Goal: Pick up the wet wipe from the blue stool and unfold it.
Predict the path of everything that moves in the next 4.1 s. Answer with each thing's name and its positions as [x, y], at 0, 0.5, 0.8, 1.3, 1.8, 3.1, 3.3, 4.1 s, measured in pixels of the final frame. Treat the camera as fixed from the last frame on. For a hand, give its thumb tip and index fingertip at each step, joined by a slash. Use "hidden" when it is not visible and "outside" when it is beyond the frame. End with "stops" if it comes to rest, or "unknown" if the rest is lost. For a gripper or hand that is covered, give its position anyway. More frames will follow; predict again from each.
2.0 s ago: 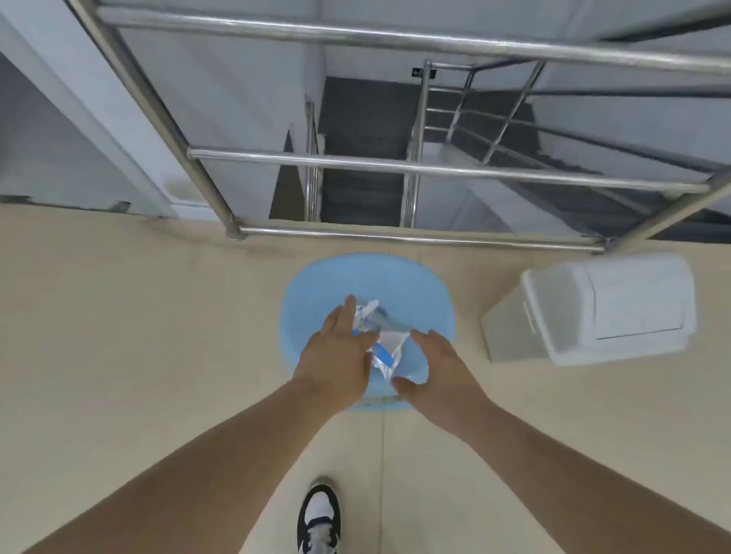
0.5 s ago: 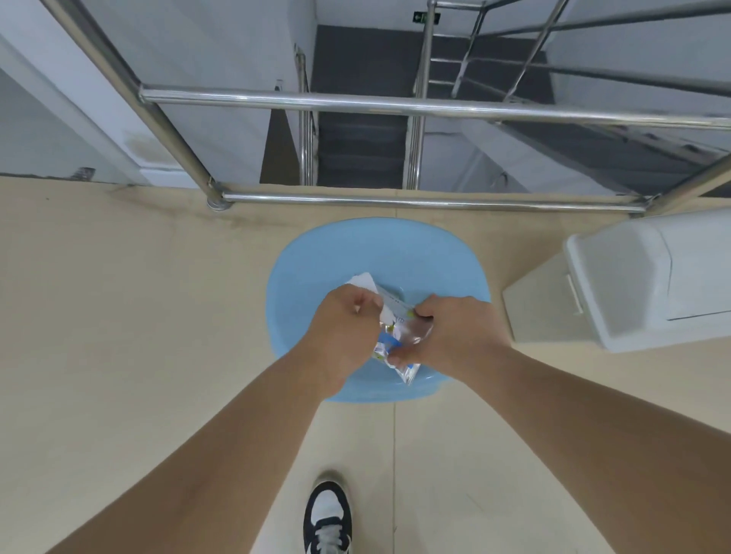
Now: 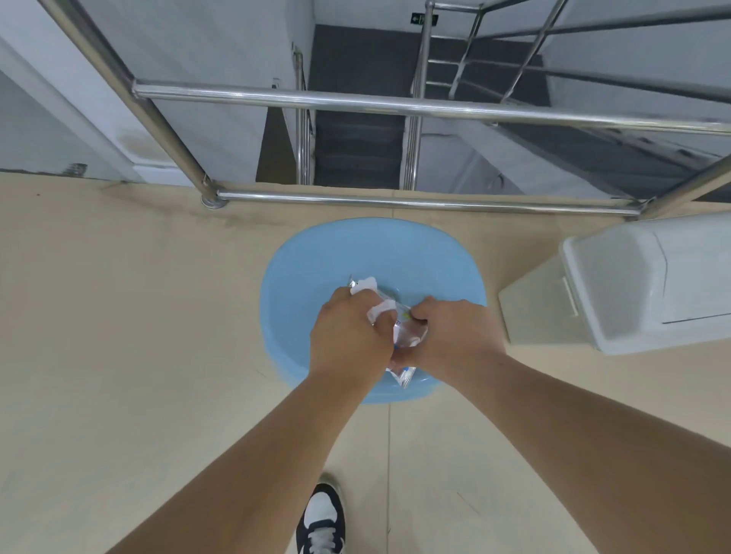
white wet wipe: [372, 297] [368, 288] [366, 316] [465, 330] hidden hidden hidden hidden
left hand: [384, 310]/[384, 309] [327, 254]/[347, 287] [385, 264]/[351, 282] [431, 241]/[453, 258] unknown
right hand: [385, 358]/[415, 336] [385, 357]/[415, 333] [408, 334]/[420, 331] [450, 280]/[450, 303] unknown

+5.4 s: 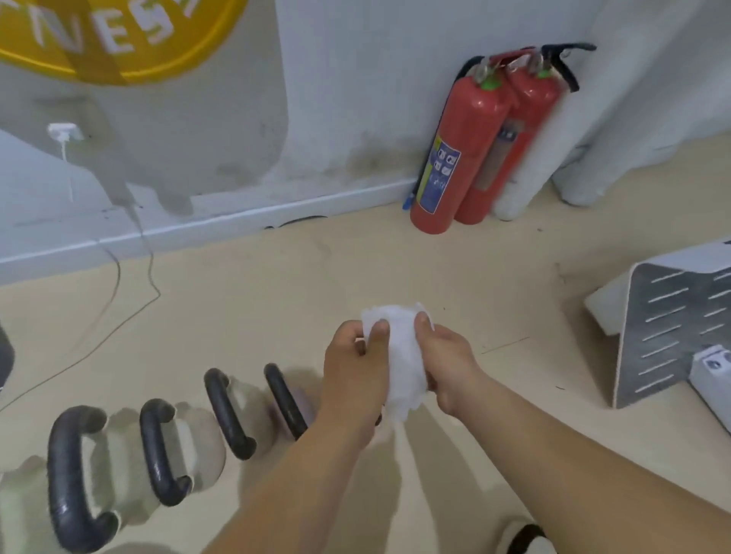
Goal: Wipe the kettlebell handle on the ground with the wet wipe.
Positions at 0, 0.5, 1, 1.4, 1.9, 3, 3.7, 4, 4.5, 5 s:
white wet wipe: [401, 356] [397, 446] [396, 447] [381, 449] [378, 410] [341, 376] [343, 374] [330, 356] [344, 381] [344, 377]
left hand: [380, 320]/[384, 336] [391, 422]/[396, 419] [381, 455]/[380, 462] [363, 471]/[373, 465] [361, 435]/[363, 443] [355, 448]/[370, 407] [362, 447]/[371, 416] [354, 445]/[363, 391] [358, 455]/[364, 402] [358, 447]/[363, 398]
right hand: [416, 317]/[404, 334] [389, 407]/[400, 422] [404, 401]/[409, 421] [413, 455]/[408, 446] [400, 406]/[398, 405] [334, 366]/[340, 377] [343, 381]/[350, 370] [330, 355]/[337, 352] [350, 382]/[352, 375] [344, 385]/[344, 374]

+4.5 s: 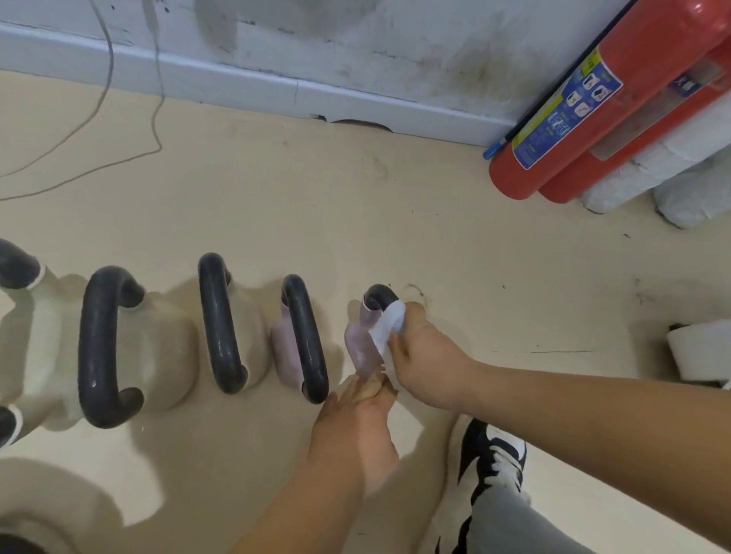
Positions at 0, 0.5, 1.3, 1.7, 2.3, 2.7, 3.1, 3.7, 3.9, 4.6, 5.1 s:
white wet wipe: [387, 331] [390, 326] [400, 354] [367, 290] [394, 340] [378, 314] [401, 350] [379, 318] [407, 364] [373, 321] [403, 355]
left hand: [380, 433]/[402, 365] [383, 423]/[404, 360] [391, 418]/[403, 368] [391, 405]/[402, 341] [387, 397]/[405, 337] [385, 399]/[407, 352] [388, 398]/[409, 334] [388, 399]/[406, 345] [395, 393]/[417, 328] [383, 399]/[403, 341] [391, 403]/[406, 342]
right hand: [397, 335]/[399, 326] [389, 336]/[389, 322] [403, 356]/[399, 343] [373, 290]/[381, 301] [397, 337]/[391, 324] [382, 304]/[380, 300] [400, 352]/[400, 343] [376, 299]/[371, 321] [412, 377]/[411, 338] [367, 295]/[378, 305] [402, 367]/[411, 323]

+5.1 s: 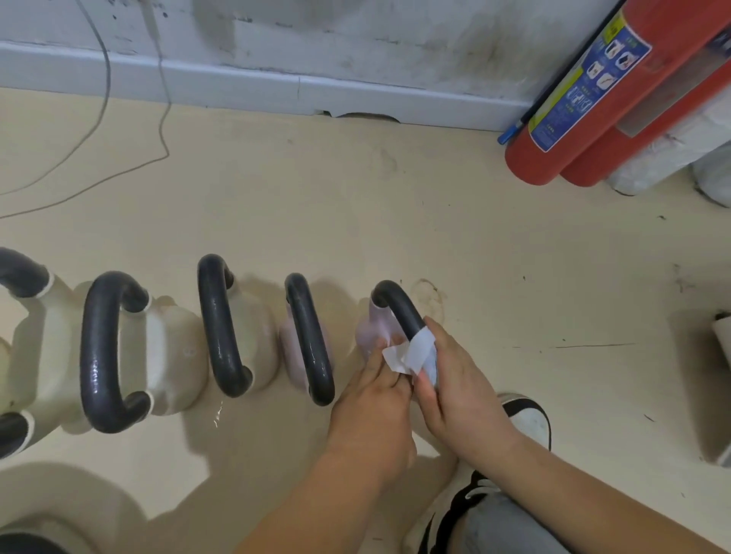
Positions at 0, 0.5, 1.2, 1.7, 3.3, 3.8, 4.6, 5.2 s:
white wet wipe: [413, 354] [451, 390] [425, 381] [405, 334] [472, 353] [389, 290] [456, 334] [455, 329]
left hand: [402, 405]/[416, 340] [403, 462]/[408, 440] [406, 414]/[421, 374] [392, 421]/[417, 381] [401, 398]/[413, 370] [406, 374]/[420, 356] [430, 316]/[409, 285] [437, 301]/[439, 311]
right hand: [412, 367]/[421, 320] [449, 395]/[452, 421] [417, 402]/[438, 348] [397, 334]/[408, 322] [497, 319]/[479, 344] [386, 268]/[387, 287] [452, 296]/[431, 284] [462, 290]/[430, 296]

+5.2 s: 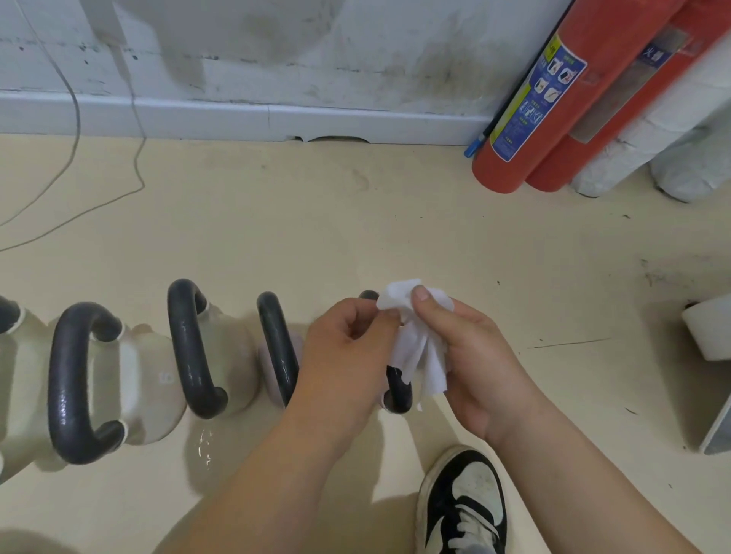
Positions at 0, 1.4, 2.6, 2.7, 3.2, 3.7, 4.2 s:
white wet wipe: [416, 334] [364, 279] hidden hidden [365, 310] [395, 371] [370, 313]
left hand: [395, 308]/[400, 318] [387, 317]/[394, 299] [359, 294]/[377, 304] [360, 291]/[376, 305] [385, 321]/[366, 287] [407, 395]/[384, 341] [381, 321]/[394, 333]
right hand: [419, 296]/[392, 304] [392, 291]/[360, 301] [377, 259]/[341, 306] [373, 264]/[343, 315] [415, 299]/[377, 312] [432, 388]/[394, 386] [402, 326]/[366, 350]

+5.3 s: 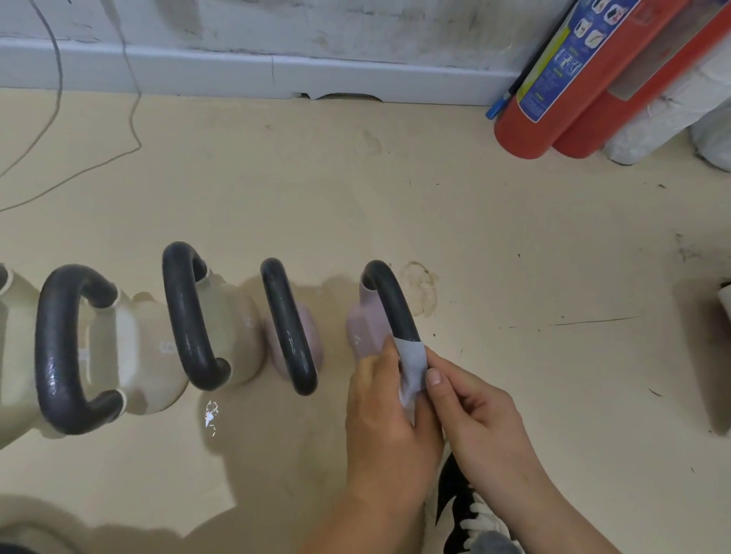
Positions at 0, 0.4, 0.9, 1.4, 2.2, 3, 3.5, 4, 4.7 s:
white wet wipe: [410, 368] [408, 376] [407, 433] [429, 401] [410, 362] [379, 351] [417, 329] [388, 349] [386, 329]
left hand: [432, 375]/[416, 343] [406, 394]/[410, 360] [431, 433]/[428, 416] [398, 360]/[392, 374] [408, 394]/[420, 386] [372, 361]/[379, 367] [423, 330]/[432, 320] [386, 337]/[392, 328] [381, 331]/[386, 325]
right hand: [433, 374]/[404, 352] [426, 398]/[405, 371] [419, 427]/[413, 447] [428, 350]/[439, 362] [418, 390]/[393, 371] [442, 391]/[430, 412] [452, 364]/[437, 363] [448, 368]/[431, 365] [447, 354]/[429, 355]

